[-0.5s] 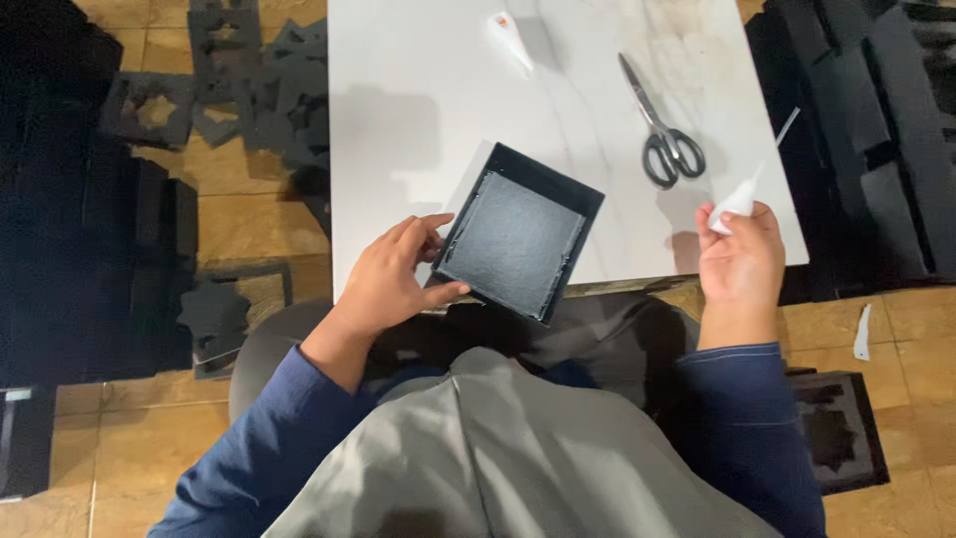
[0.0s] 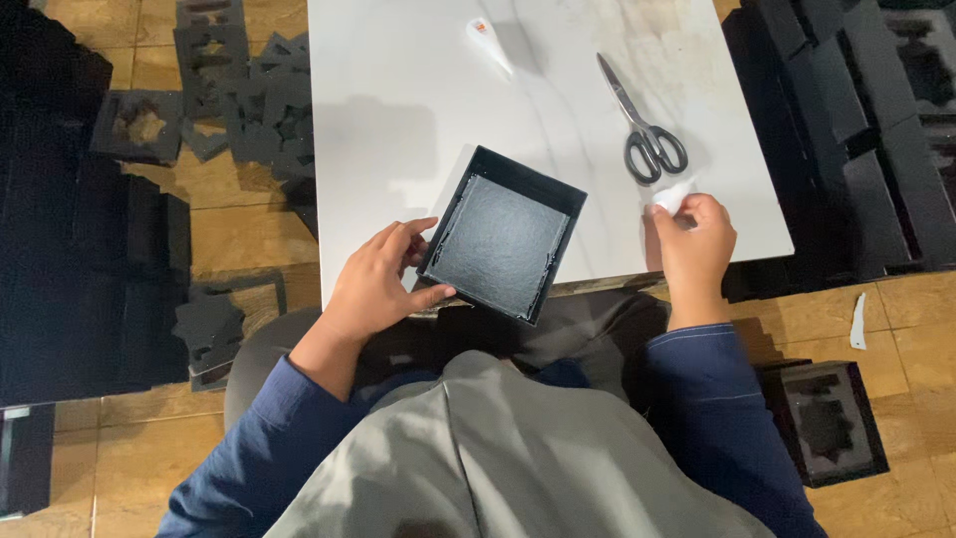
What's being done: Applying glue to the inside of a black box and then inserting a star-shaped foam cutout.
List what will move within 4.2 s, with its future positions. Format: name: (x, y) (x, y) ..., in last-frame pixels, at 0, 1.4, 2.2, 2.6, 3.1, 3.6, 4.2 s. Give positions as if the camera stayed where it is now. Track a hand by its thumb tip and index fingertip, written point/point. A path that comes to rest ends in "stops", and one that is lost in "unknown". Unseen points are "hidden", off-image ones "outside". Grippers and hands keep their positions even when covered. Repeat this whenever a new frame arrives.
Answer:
black open box: (503, 236) (501, 185) stops
gray foam insert with star cutout: hidden hidden (241, 138) (224, 114) (139, 152) (145, 316) (392, 399)
left hand: (453, 297)/(435, 223) (423, 275)/(392, 200) (240, 248)/(238, 243) (269, 228)/(262, 222) (261, 233)/(265, 228) (108, 314)/(62, 282) (346, 323)/(323, 322)
right hand: (658, 209)/(678, 208) (541, 187)/(540, 145) (229, 237)/(249, 230) (264, 117)/(270, 71) (210, 161)/(219, 150) (215, 250)/(248, 243) (460, 339)/(465, 315)

